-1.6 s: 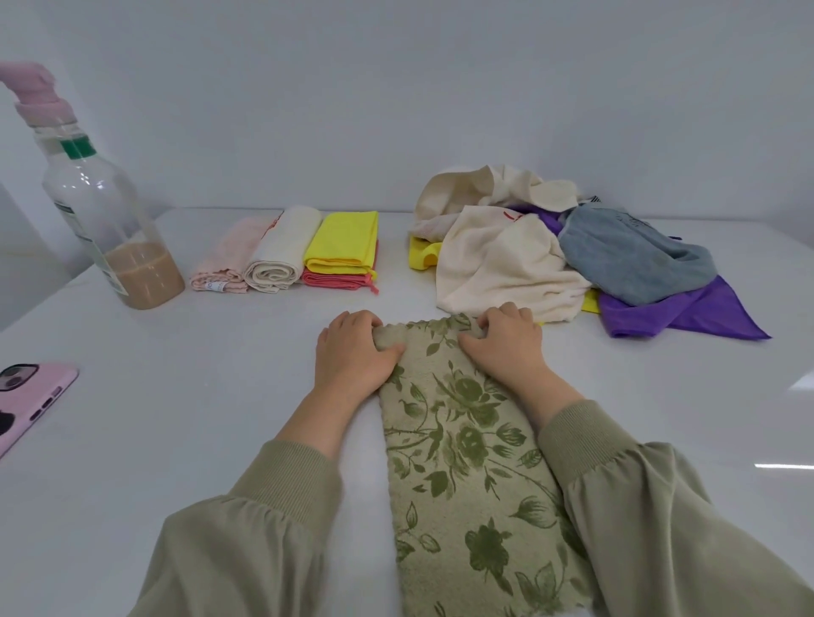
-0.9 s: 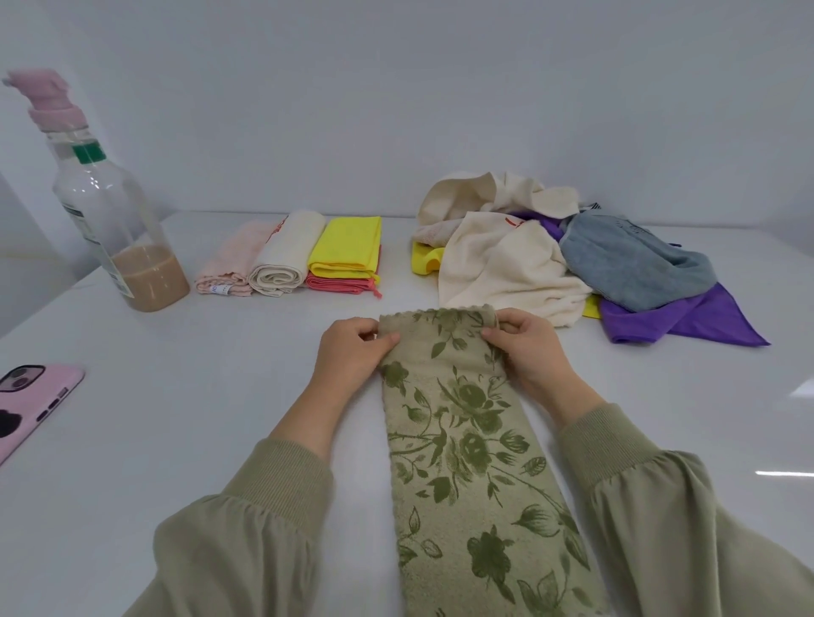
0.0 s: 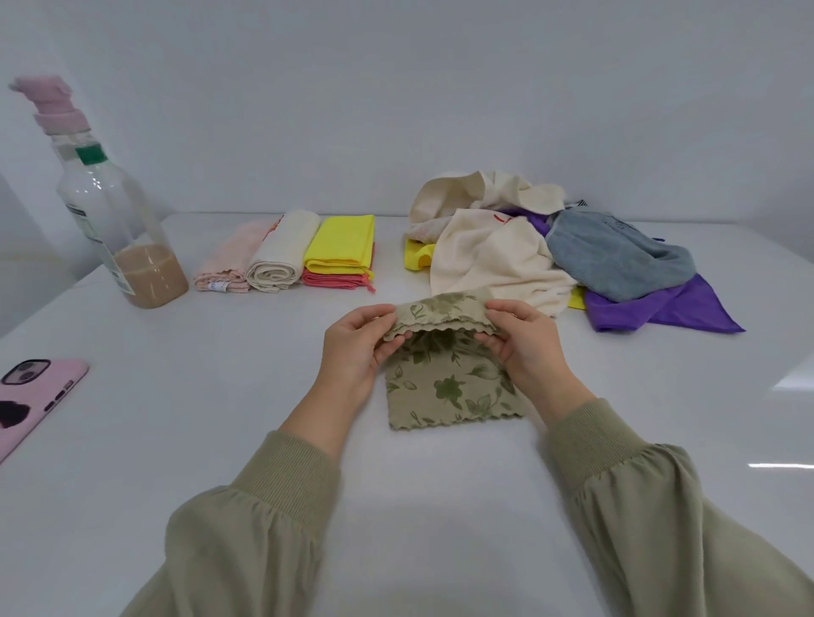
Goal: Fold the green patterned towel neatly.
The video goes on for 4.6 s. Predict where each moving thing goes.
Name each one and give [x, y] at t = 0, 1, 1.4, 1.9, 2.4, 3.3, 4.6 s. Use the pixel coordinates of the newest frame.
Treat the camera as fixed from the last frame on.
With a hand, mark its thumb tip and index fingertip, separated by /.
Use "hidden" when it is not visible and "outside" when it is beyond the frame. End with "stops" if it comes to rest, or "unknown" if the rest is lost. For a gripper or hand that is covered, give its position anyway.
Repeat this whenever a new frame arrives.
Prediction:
green floral patterned towel: [448, 356] [446, 378] [448, 383] [452, 394] [455, 397] [463, 391] [459, 379]
left hand: [394, 316]/[395, 310] [405, 373]/[398, 398] [434, 384]/[428, 354] [418, 368]/[405, 332] [419, 364]/[392, 348] [412, 365]/[382, 332] [419, 367]/[421, 349]
right hand: [485, 312]/[484, 308] [517, 376]/[500, 371] [477, 379]/[466, 367] [478, 359]/[476, 330] [477, 358]/[492, 338] [502, 359]/[488, 348] [493, 358]/[489, 360]

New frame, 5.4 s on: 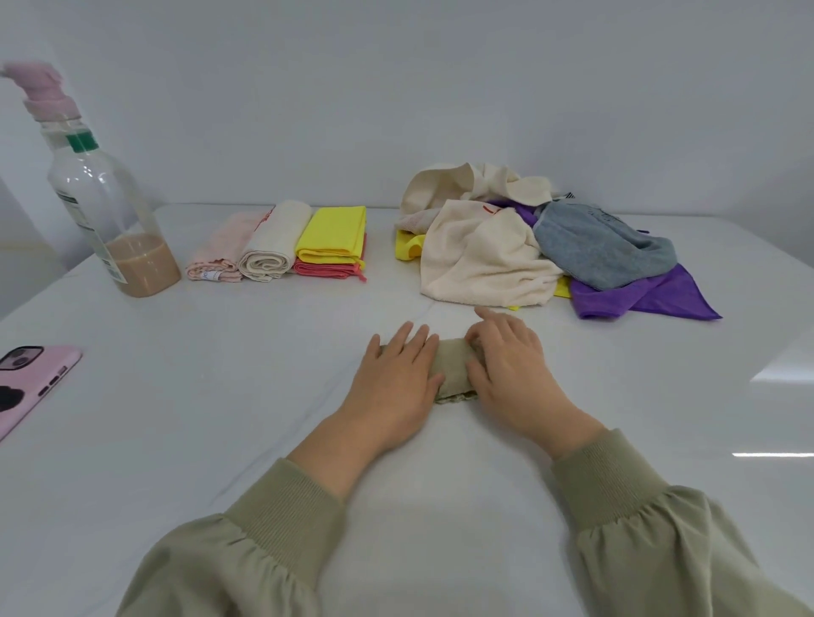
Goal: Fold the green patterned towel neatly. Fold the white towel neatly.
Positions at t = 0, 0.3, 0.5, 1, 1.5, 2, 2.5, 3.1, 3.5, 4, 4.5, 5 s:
green floral patterned towel: [450, 369] [452, 373] [455, 370] [442, 368] [390, 282] [340, 208] [321, 216] [322, 199] [335, 214] stops
white towel with red stripe: [483, 254] [483, 254] [483, 254] [483, 254] [483, 254] [483, 254] [483, 254] [483, 254] [483, 254] [480, 255] [505, 213] [475, 260]
left hand: [439, 367]/[434, 329] [446, 388]/[434, 334] [443, 387]/[430, 338] [424, 381]/[411, 366] [359, 295]/[364, 301] [291, 232]/[295, 212] [319, 244]/[321, 244] [342, 250]/[345, 228] [433, 283]/[433, 259] [440, 300]/[449, 280] [412, 258]/[401, 231] [447, 278]/[437, 243]
right hand: [472, 356]/[466, 343] [481, 367]/[476, 332] [486, 355]/[489, 323] [472, 349]/[478, 335] [412, 267]/[404, 265] [355, 208]/[351, 207] [339, 224]/[334, 215] [377, 216]/[380, 203] [474, 281]/[491, 261] [504, 274]/[504, 272] [526, 194]/[522, 189] [490, 293]/[478, 261]

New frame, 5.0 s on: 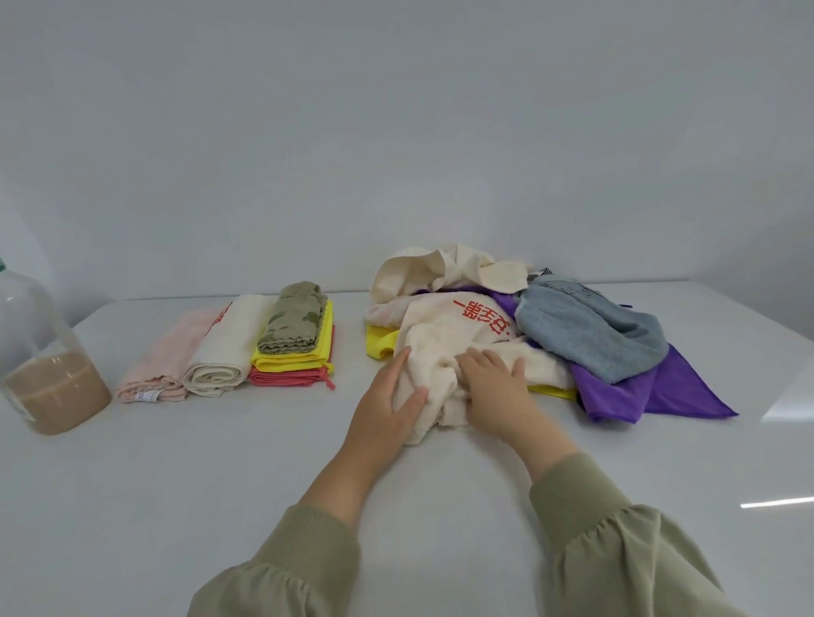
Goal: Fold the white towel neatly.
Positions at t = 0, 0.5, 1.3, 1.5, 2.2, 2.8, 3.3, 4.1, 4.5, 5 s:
white towel with red stripe: [455, 356] [481, 270] [488, 187] [513, 292] [468, 365] [502, 388] [473, 385] [442, 352] [456, 353] hidden
left hand: [425, 386]/[412, 344] [442, 211]/[443, 193] [439, 74]/[477, 203] [446, 215]/[464, 195] [377, 120]/[393, 75] [485, 108]/[462, 159] [486, 119]/[481, 158] [252, 135]/[284, 120] outside unknown
right hand: [476, 395]/[459, 356] [513, 189]/[507, 186] outside/[620, 5] [560, 81]/[587, 78] [516, 250]/[504, 235] [514, 57]/[515, 101] [514, 147]/[502, 162] [585, 164]/[561, 185] outside unknown

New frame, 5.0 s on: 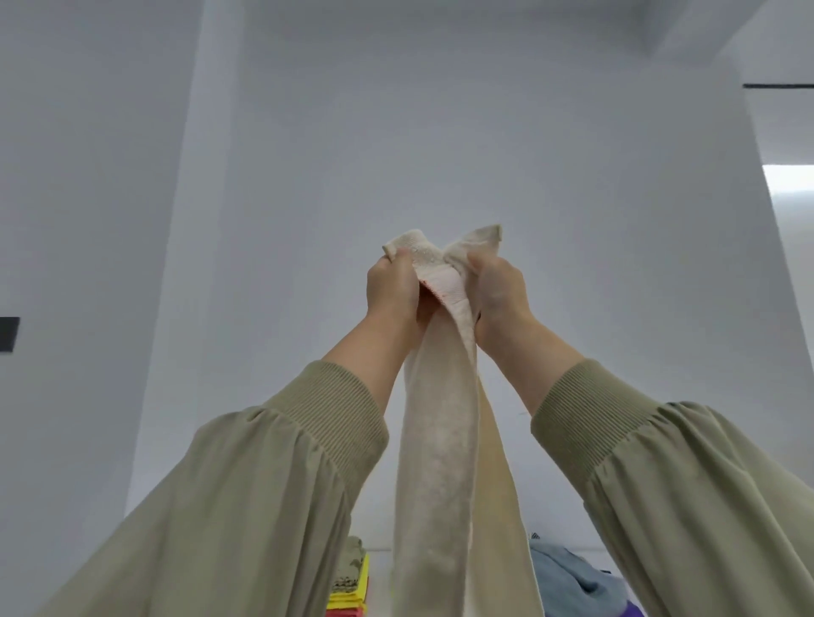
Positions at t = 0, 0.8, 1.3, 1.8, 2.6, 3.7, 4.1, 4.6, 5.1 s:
white towel with red stripe: [452, 452] [424, 469] [421, 536] [415, 546] outside outside outside outside outside
left hand: [409, 259]/[429, 257] [392, 338]/[401, 330] [337, 421]/[339, 432] [351, 428]/[350, 415] [364, 615]/[379, 611] outside outside outside outside
right hand: [458, 259]/[450, 267] [456, 317]/[455, 337] [486, 416]/[483, 423] [450, 417]/[439, 416] outside/[490, 607] outside outside outside outside

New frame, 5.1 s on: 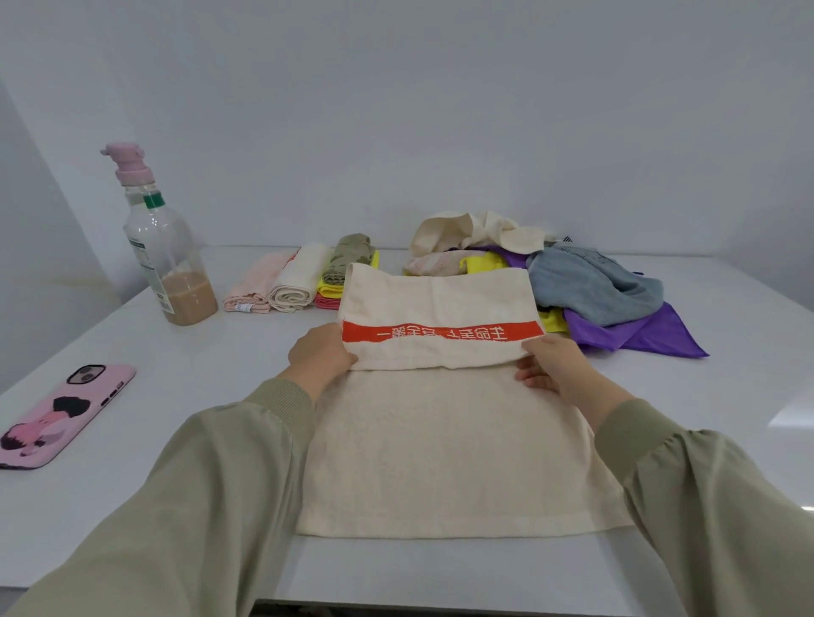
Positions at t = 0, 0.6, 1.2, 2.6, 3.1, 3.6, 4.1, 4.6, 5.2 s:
white towel with red stripe: [452, 397] [454, 391] [457, 435] [452, 415] [451, 417] [450, 420] [441, 416] [405, 414] [411, 413]
left hand: [357, 352]/[342, 337] [349, 265]/[360, 243] [307, 456]/[337, 430] [454, 491]/[453, 479] [464, 507]/[452, 495] [449, 506]/[446, 511] [454, 444]/[440, 448] [504, 434]/[486, 390] [514, 447]/[504, 406]
right hand: [526, 346]/[522, 349] [552, 251]/[548, 248] [622, 447]/[590, 422] [511, 487]/[505, 465] [559, 483]/[543, 482] [572, 500]/[558, 501] [544, 467]/[551, 475] [540, 383]/[542, 386] [549, 384]/[555, 390]

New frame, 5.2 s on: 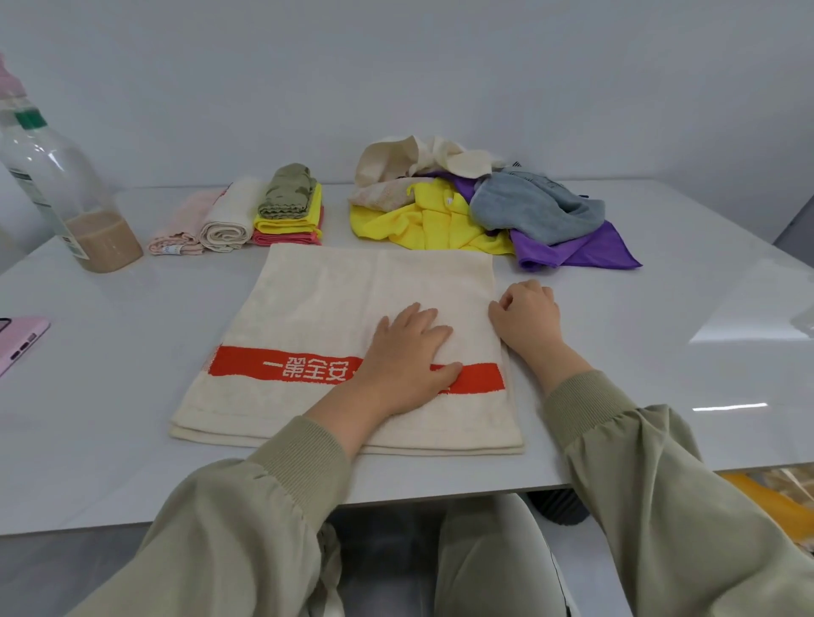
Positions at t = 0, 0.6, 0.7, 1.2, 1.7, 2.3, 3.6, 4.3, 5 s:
white towel with red stripe: [361, 341] [363, 340] [365, 345] [393, 360] [422, 399] [401, 349] [404, 368] [408, 380] [388, 264]
left hand: [461, 360]/[452, 325] [527, 439]/[505, 436] [531, 440]/[523, 440] [382, 327]/[370, 319] [387, 336]/[387, 306] [387, 291]/[376, 266] [338, 286]/[330, 281] [309, 265]/[285, 263] [263, 183]/[263, 189]
right hand: [496, 302]/[501, 308] [492, 303]/[499, 312] [492, 301]/[498, 310] [443, 345]/[453, 308] [427, 320]/[431, 297] [413, 288]/[427, 266] [460, 284]/[466, 276] [477, 272]/[504, 254] [495, 156]/[484, 173]

